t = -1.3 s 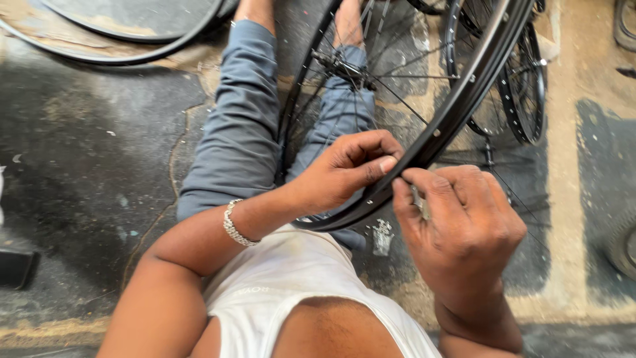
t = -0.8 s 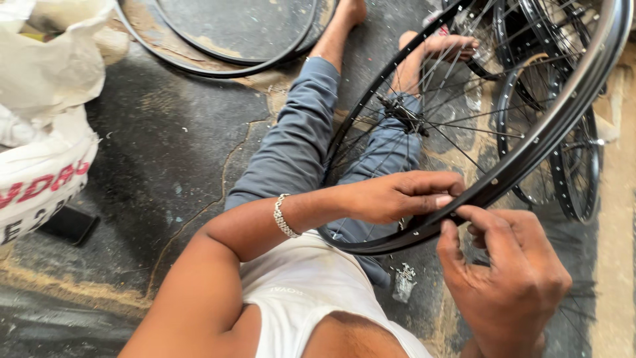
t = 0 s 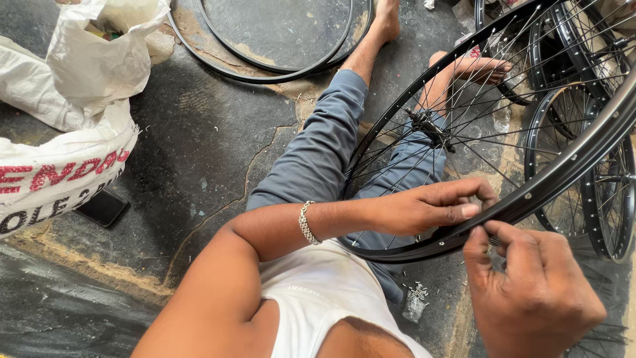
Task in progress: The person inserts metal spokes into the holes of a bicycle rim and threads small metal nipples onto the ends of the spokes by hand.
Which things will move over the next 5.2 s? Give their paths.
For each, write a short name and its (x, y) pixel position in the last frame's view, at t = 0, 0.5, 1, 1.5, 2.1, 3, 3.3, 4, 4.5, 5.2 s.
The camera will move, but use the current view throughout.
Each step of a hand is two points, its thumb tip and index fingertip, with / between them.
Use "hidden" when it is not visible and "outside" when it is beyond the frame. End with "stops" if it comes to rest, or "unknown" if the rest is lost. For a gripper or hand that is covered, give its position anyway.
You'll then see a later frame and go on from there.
left hand: (475, 211)/(484, 222) (472, 213)/(484, 218) (472, 213)/(477, 229) (474, 212)/(484, 219) (454, 201)/(466, 208) (443, 197)/(455, 203) (435, 200)/(451, 203) (440, 205)/(453, 203) (439, 207)/(446, 212) (441, 204)/(449, 207)
right hand: (483, 230)/(500, 228) (481, 227)/(496, 229) (477, 227)/(491, 228) (475, 228)/(488, 226) (452, 220)/(470, 217) (446, 212)/(464, 216) (448, 212)/(458, 212) (446, 217)/(469, 224) (447, 222)/(462, 224) (448, 214)/(466, 227)

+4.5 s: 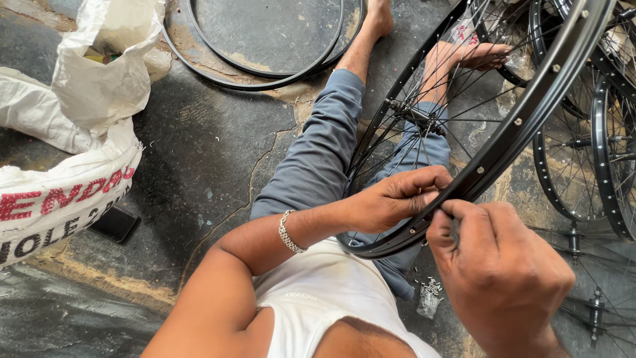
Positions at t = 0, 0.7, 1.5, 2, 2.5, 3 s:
black bicycle wheel with spokes and hub: (418, 117) (422, 118) (419, 93) (422, 87) (417, 91) (415, 92)
left hand: (437, 200)/(447, 205) (439, 197)/(449, 199) (411, 138)/(401, 106) (421, 144)/(409, 168) (401, 135)/(386, 135) (392, 136)/(380, 136)
right hand: (445, 215)/(460, 216) (447, 206)/(466, 218) (456, 215)/(507, 188) (446, 193)/(461, 191) (425, 198)/(431, 193) (424, 199)/(431, 195)

